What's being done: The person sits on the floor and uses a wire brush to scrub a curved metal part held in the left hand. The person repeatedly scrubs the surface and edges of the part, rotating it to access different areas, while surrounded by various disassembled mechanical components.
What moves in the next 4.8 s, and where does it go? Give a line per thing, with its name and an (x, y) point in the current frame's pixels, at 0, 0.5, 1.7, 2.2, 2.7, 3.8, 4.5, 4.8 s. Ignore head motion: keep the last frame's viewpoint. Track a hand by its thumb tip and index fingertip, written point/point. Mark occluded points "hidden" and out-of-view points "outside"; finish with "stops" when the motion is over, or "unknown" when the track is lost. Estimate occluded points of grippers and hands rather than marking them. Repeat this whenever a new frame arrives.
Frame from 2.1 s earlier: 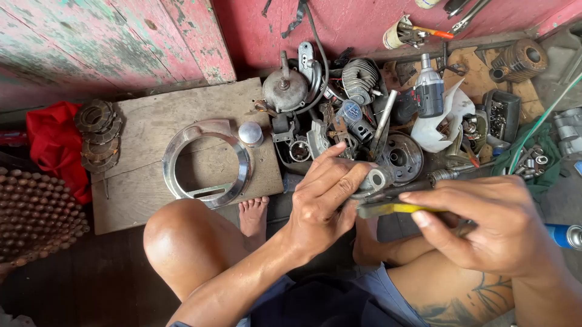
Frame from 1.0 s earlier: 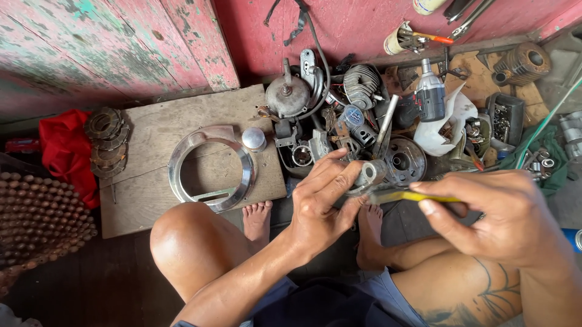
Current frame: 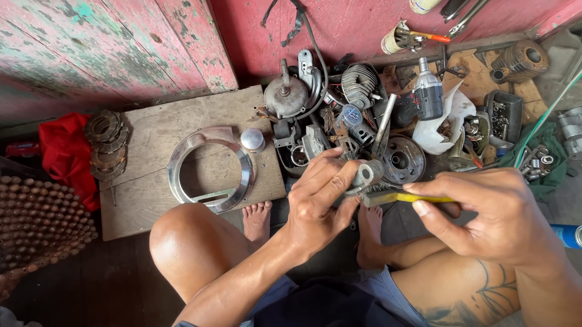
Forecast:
yellow-handled wire brush: (412, 197) (410, 204) (403, 210) (404, 210) (405, 208) (409, 210) (406, 213) (417, 206)
curved metal brake shoe: (360, 183) (369, 187) (375, 192) (376, 191) (371, 190) (375, 193) (374, 194) (365, 193)
left hand: (360, 187)/(359, 164) (370, 198)/(372, 170) (378, 209)/(377, 174) (367, 211)/(377, 177) (368, 203)/(374, 173) (370, 211)/(375, 178) (368, 217)/(371, 178) (367, 206)/(364, 176)
right hand: (419, 203)/(410, 189) (417, 211)/(405, 196) (408, 217)/(399, 206) (408, 218)/(400, 206) (410, 217)/(400, 205) (412, 222)/(406, 210) (410, 223)/(402, 211) (419, 216)/(413, 205)

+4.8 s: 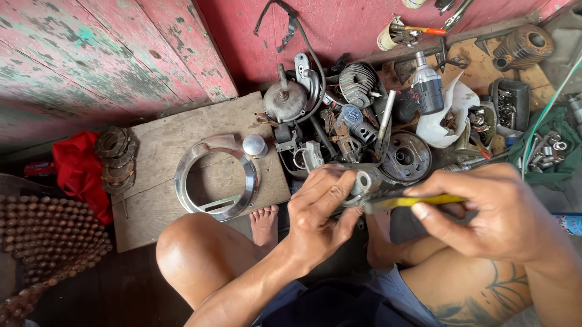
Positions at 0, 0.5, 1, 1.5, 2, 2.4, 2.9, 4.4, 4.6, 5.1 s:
yellow-handled wire brush: (412, 202) (404, 200) (411, 199) (393, 206) (413, 181) (395, 186) (397, 188) (400, 181) (401, 181) (398, 186)
curved metal brake shoe: (357, 192) (360, 185) (363, 186) (365, 186) (350, 179) (352, 173) (351, 176) stops
left hand: (360, 205)/(357, 174) (363, 197)/(362, 167) (367, 200)/(360, 165) (369, 202)/(369, 168) (375, 195)/(355, 156) (377, 197)/(362, 157) (376, 198)/(361, 160) (369, 196)/(351, 164) (371, 197)/(351, 166) (371, 199)/(355, 169)
right hand: (414, 211)/(408, 200) (407, 207)/(403, 197) (414, 208)/(410, 201) (398, 213)/(389, 207) (419, 187)/(419, 177) (400, 189)/(400, 184) (403, 191)/(401, 184) (403, 192)/(405, 180) (405, 190)/(407, 181) (402, 196)/(403, 186)

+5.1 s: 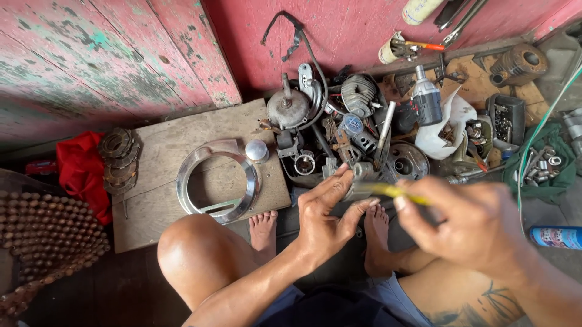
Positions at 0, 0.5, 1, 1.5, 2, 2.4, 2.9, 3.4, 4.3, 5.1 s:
yellow-handled wire brush: (397, 192) (390, 201) (410, 183) (409, 187) (463, 133) (430, 151) (406, 171) (389, 175) (376, 196) (374, 197)
curved metal brake shoe: (356, 182) (358, 184) (358, 187) (359, 188) (370, 188) (347, 191) (343, 209) (340, 209) (344, 213) (342, 216)
left hand: (371, 204)/(356, 175) (369, 204)/(357, 171) (373, 204)/(358, 175) (370, 203)/(357, 173) (378, 206)/(372, 179) (337, 170)/(351, 160) (337, 167)/(371, 178) (330, 165)/(363, 179) (336, 168)/(361, 187) (340, 172)/(371, 183)
right hand: (401, 201)/(402, 192) (394, 207)/(399, 202) (413, 191)/(417, 185) (409, 198)/(415, 190) (465, 138)/(469, 141) (435, 159)/(436, 157) (407, 177)/(413, 172) (388, 177)/(405, 182) (373, 200)/(392, 206) (374, 201)/(389, 206)

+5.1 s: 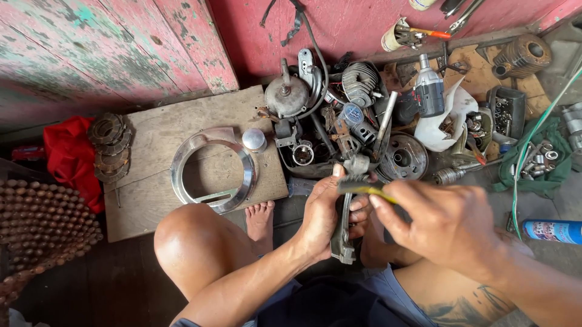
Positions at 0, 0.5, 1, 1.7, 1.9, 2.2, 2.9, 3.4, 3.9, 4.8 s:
yellow-handled wire brush: (378, 193) (386, 188) (379, 193) (396, 183) (395, 183) (382, 194) (389, 193) (394, 186) (381, 195) (382, 196)
left hand: (343, 166)/(375, 178) (343, 166)/(357, 195) (346, 166)/(378, 182) (341, 163)/(352, 202) (342, 165)/(354, 202) (341, 164)/(376, 176) (341, 166)/(354, 196) (339, 164)/(352, 207) (338, 164)/(369, 179) (340, 165)/(373, 180)
right hand: (379, 196)/(394, 202) (385, 189)/(403, 198) (379, 196)/(397, 203) (398, 183)/(417, 197) (395, 186)/(413, 194) (385, 200)/(402, 208) (389, 198)/(408, 206) (395, 190)/(417, 201) (381, 200)/(399, 205) (384, 202)/(402, 208)

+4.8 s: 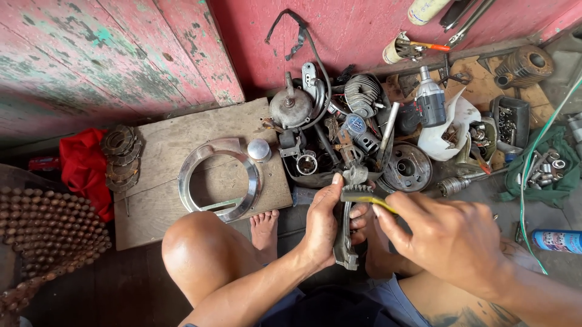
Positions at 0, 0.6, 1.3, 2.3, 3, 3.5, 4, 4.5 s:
yellow-handled wire brush: (380, 202) (383, 200) (384, 197) (386, 188) (387, 191) (395, 191) stops
left hand: (339, 172)/(371, 187) (338, 171)/(366, 192) (337, 172)/(353, 196) (339, 173)/(370, 188) (341, 175)/(357, 199) (342, 172)/(354, 211) (342, 175)/(377, 192) (341, 172)/(353, 207)
right hand: (381, 207)/(400, 214) (387, 203)/(405, 209) (382, 202)/(401, 207) (385, 190)/(404, 198) (386, 197)/(406, 203) (396, 197)/(413, 198) (398, 190)/(418, 196) (396, 193)/(413, 198)

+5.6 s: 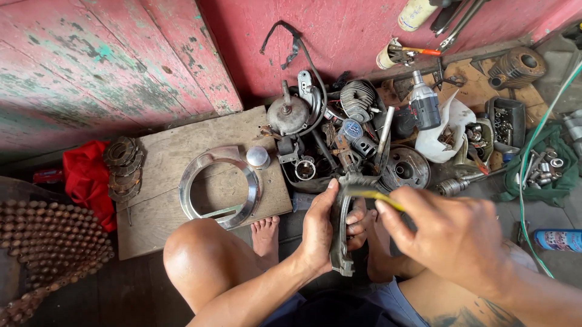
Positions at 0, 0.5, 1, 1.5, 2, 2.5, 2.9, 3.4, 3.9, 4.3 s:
yellow-handled wire brush: (384, 197) (375, 206) (376, 205) (385, 195) (375, 200) (366, 220) (363, 232) (361, 236) (368, 226) (369, 221)
curved metal brake shoe: (340, 223) (342, 225) (344, 224) (338, 224) (338, 221) (333, 214) (327, 216) stops
left hand: (337, 177)/(351, 211) (336, 180)/(371, 194) (338, 181)/(372, 194) (334, 179)/(345, 223) (332, 178)/(352, 204) (326, 171)/(366, 180) (325, 175)/(365, 184) (328, 176)/(368, 186) stops
right hand: (384, 204)/(400, 206) (375, 212)/(393, 215) (379, 210)/(398, 216) (382, 200)/(399, 204) (376, 206)/(395, 209) (367, 231)/(376, 221) (363, 240)/(369, 237) (360, 244)/(371, 249) (370, 231)/(365, 227) (372, 231)/(383, 224)

